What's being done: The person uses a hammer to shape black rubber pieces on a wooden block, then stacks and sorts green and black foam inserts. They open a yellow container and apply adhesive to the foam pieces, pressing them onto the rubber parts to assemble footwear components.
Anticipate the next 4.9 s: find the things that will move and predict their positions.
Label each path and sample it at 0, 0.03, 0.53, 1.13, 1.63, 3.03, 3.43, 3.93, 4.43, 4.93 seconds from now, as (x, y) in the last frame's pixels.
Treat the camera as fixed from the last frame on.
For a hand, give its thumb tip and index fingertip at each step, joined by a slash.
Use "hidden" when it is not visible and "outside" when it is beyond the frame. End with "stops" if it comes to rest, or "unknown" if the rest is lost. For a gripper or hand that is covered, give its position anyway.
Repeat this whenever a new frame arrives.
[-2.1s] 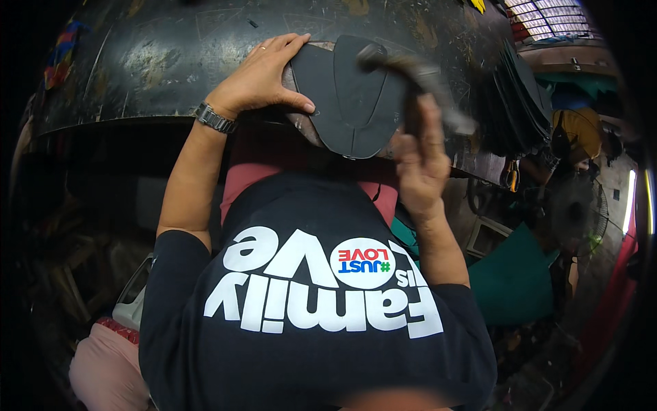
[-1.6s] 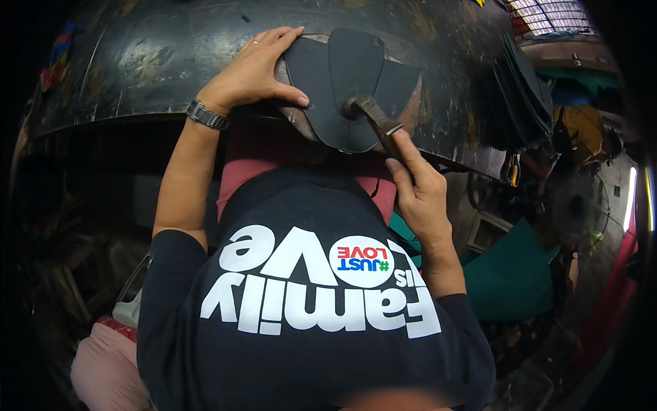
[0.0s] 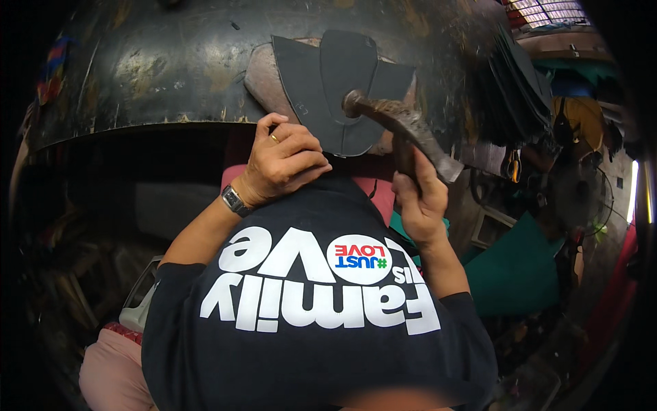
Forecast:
hammer with wooden handle: (404, 142) (391, 136) (354, 48) (443, 75) (386, 134) (447, 124) stops
black shoe upper piece: (344, 90) (344, 90) (335, 92) (344, 90) (343, 90) (534, 72) (521, 73) (515, 67) (514, 67) (522, 74)
left hand: (322, 165)/(318, 159) (322, 166)/(319, 159) (326, 163)/(328, 148) (325, 154)/(343, 142) (323, 150)/(325, 144) (308, 117)/(314, 95) (304, 115)/(310, 94) (326, 70)/(335, 58) (515, 40)/(504, 20) (515, 64)/(490, 22)
right hand: (385, 175)/(390, 144) (385, 171)/(390, 138) (363, 68)/(365, 38) (433, 114)/(450, 80) (386, 165)/(398, 136) (568, 97)/(578, 89) (549, 104)/(548, 90) (534, 87)/(536, 89) (534, 86)/(536, 87) (549, 103)/(556, 100)

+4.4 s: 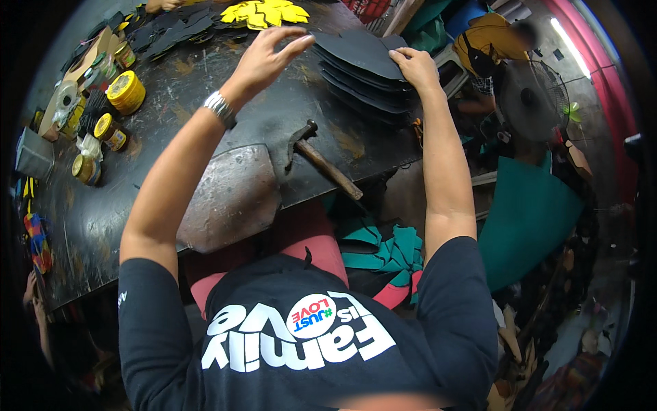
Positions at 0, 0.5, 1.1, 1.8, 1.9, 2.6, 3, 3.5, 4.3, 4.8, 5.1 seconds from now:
black shoe upper piece: (361, 53) (371, 53) (382, 62) (376, 55) (368, 55) (370, 50) (370, 50) (370, 50) hidden hidden hidden
small glue jar: (86, 170) (86, 170) (86, 170) (86, 170) (86, 170) (86, 170) (93, 165) (109, 149) (101, 152) stops
bunch of green and pink shoe uppers: (385, 260) (385, 260) (385, 260) (385, 260) (385, 260) (385, 260) (385, 260) (385, 260) (385, 260) (385, 260) (391, 240)
left hand: (308, 43)/(301, 31) (351, 53)/(316, 35) (359, 66)/(331, 42) (362, 62)/(331, 42) (354, 59)/(319, 41) (133, 191)/(118, 178) (110, 166)/(89, 167) (126, 160)/(104, 153) (198, 196)/(209, 172) (213, 209)/(231, 174) (210, 203)/(218, 166)
right hand: (390, 52)/(397, 51) (410, 54)/(420, 44) (424, 87)/(408, 80) (401, 70)/(399, 63) (403, 63)/(400, 58) (309, 88)/(302, 74) (194, 191)/(177, 174) (187, 180)/(178, 162) (246, 148)/(247, 131) (376, 268)/(416, 253) (383, 259)/(417, 237)

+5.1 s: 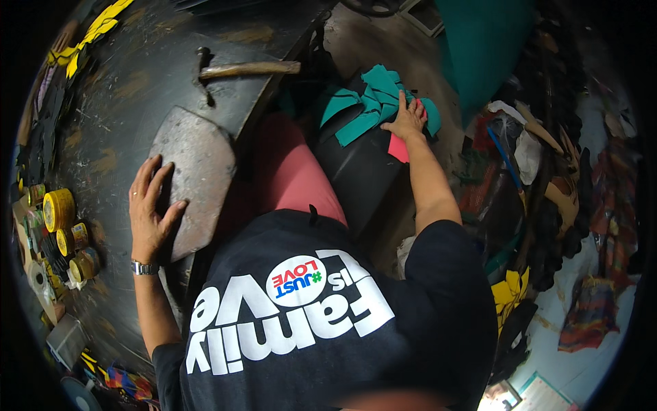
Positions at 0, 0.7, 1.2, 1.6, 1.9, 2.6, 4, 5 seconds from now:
bunch of green and pink shoe uppers: (380, 106) (373, 86) (410, 51) (400, 62) (414, 70) (435, 51) (402, 29) outside
left hand: (186, 201)/(167, 165) (172, 179)/(147, 150) (184, 160)/(164, 130) (321, 107)/(327, 69) (320, 120)/(325, 92) (351, 60)/(349, 36) (401, 37)/(384, 2) outside
right hand: (383, 129)/(403, 91) (399, 72)/(389, 63) (442, 31)/(439, 23) (439, 51)/(439, 43) (450, 70)/(454, 69) (471, 67)/(475, 67) (430, 90)/(439, 83) (403, 50)/(409, 48)

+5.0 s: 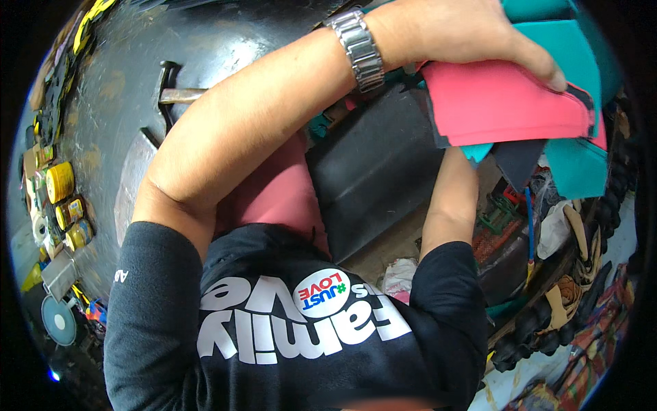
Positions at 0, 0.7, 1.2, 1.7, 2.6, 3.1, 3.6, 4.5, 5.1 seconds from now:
bunch of green and pink shoe uppers: (529, 98) outside (151, 120) (83, 274) (110, 254) (149, 218) (142, 226) (94, 246) (104, 304)

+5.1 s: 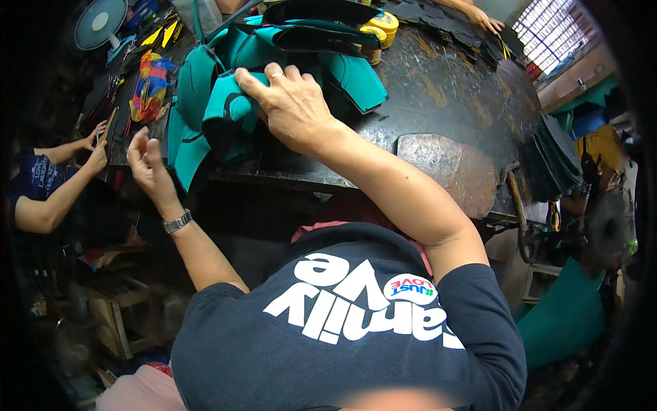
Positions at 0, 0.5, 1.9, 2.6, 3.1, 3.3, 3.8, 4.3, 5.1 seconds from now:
bunch of green and pink shoe uppers: (262, 82) (373, 59) stops
left hand: (159, 134)/(150, 128) (181, 139)/(182, 123) (307, 165)/(291, 157) (430, 162)/(439, 138) (422, 163)/(430, 142) (424, 165)/(432, 145) (428, 184)/(441, 168) (433, 192)/(445, 174) (423, 181)/(435, 164)
right hand: (261, 105)/(240, 72) (419, 215)/(419, 203) (442, 266)/(441, 266) (456, 285)/(468, 282) (455, 286)/(466, 283) (454, 287)/(466, 284) (467, 277)/(464, 281) (469, 269)/(466, 271) (483, 261)/(475, 262)

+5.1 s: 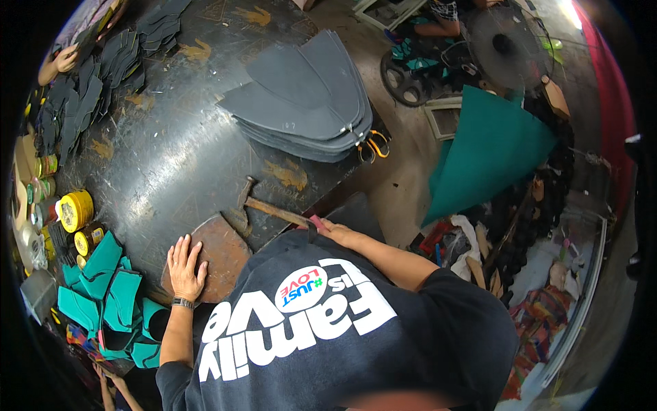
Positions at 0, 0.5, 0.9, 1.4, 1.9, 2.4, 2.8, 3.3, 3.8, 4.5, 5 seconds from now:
black shoe upper piece: (300, 90) (300, 90) (300, 90) (300, 90) (300, 90) (300, 90) (285, 93) (324, 49) (454, 127) (516, 170) (528, 221)
stack of black shoe uppers: (303, 108) (303, 108) (303, 108) (303, 108) (303, 108) (303, 108) (285, 110) (313, 67) (436, 130) (505, 164) (517, 217)
left hand: (202, 262)/(197, 243) (197, 256)/(194, 239) (195, 255)/(190, 239) (191, 252)/(186, 237) (243, 230)/(234, 218) (240, 148)/(207, 145) (254, 147)/(211, 148) (228, 135)/(205, 129) (402, 128)/(395, 113) (502, 163)/(502, 147) (519, 206)/(521, 204)
right hand: (312, 230)/(318, 215) (342, 247)/(345, 242) (358, 269)/(348, 277) (357, 256)/(349, 263) (382, 230)/(377, 235) (388, 97)/(382, 86) (329, 111)/(341, 71) (403, 109)/(390, 62) (469, 152)/(457, 131) (506, 183)/(510, 190) (519, 232)/(515, 245)

